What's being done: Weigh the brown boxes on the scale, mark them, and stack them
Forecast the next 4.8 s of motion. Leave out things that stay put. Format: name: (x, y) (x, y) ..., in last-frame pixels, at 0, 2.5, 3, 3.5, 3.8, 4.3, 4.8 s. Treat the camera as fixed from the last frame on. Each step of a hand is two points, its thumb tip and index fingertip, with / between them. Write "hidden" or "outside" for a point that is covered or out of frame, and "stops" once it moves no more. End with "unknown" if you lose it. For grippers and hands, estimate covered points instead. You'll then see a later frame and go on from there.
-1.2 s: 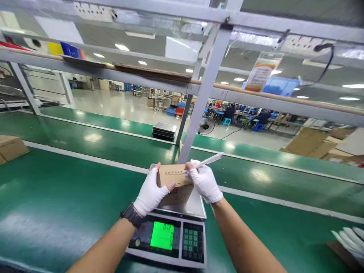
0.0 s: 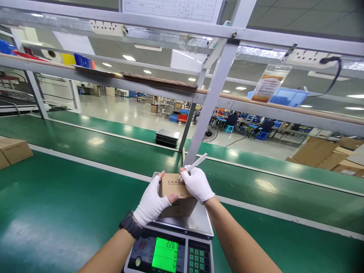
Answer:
brown cardboard box: (176, 195) (41, 171) stops
brown cardboard box: hidden hidden (188, 195) (173, 194) stops
white marker pen: (193, 165) hidden (204, 175) (224, 252) (220, 244) (230, 186) (189, 164)
left hand: (176, 195)/(163, 173) (131, 207)/(131, 201) (128, 207)/(128, 202) (127, 206)/(127, 205) (128, 213)/(127, 212) (168, 196)/(153, 173) (175, 194)/(162, 172)

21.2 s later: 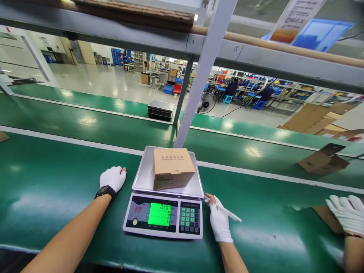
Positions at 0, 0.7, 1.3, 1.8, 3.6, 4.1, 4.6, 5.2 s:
brown cardboard box: (173, 168) (173, 168) (173, 168) (172, 167) hidden hidden hidden outside
brown cardboard box: (330, 218) (330, 218) (330, 218) (330, 218) (330, 218) (274, 202) (233, 182) (176, 168)
white marker pen: (224, 210) (240, 164) (189, 139) (188, 139) (220, 194) (231, 195) (251, 180) (215, 186)
left hand: (124, 169)/(121, 176) (130, 183)/(129, 180) (160, 183)/(158, 171) (160, 183)/(158, 171) unknown
right hand: (212, 198)/(206, 197) (216, 161)/(212, 170) (175, 142)/(176, 152) (175, 144)/(176, 153) (212, 189)/(219, 181) (230, 190)/(237, 184) (239, 179)/(247, 173) (209, 182)/(209, 179)

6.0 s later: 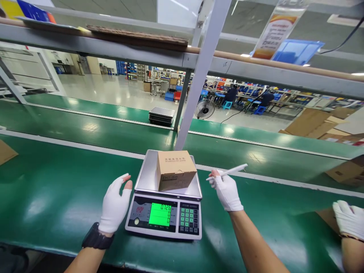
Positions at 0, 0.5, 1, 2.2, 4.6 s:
brown cardboard box: (176, 170) (175, 170) (176, 170) (159, 169) hidden
brown cardboard box: (331, 220) (331, 220) (331, 220) (331, 220) (217, 211)
white marker pen: (227, 172) (189, 143) (189, 143) (193, 165) (225, 213)
left hand: (129, 183)/(129, 178) (163, 184)/(164, 172) (164, 184)/(164, 172) (171, 179)/(160, 165) (132, 190)/(132, 184)
right hand: (213, 170)/(210, 177) (177, 146)/(179, 155) (178, 146)/(178, 155) (174, 155)/(169, 158) (218, 216)/(223, 194)

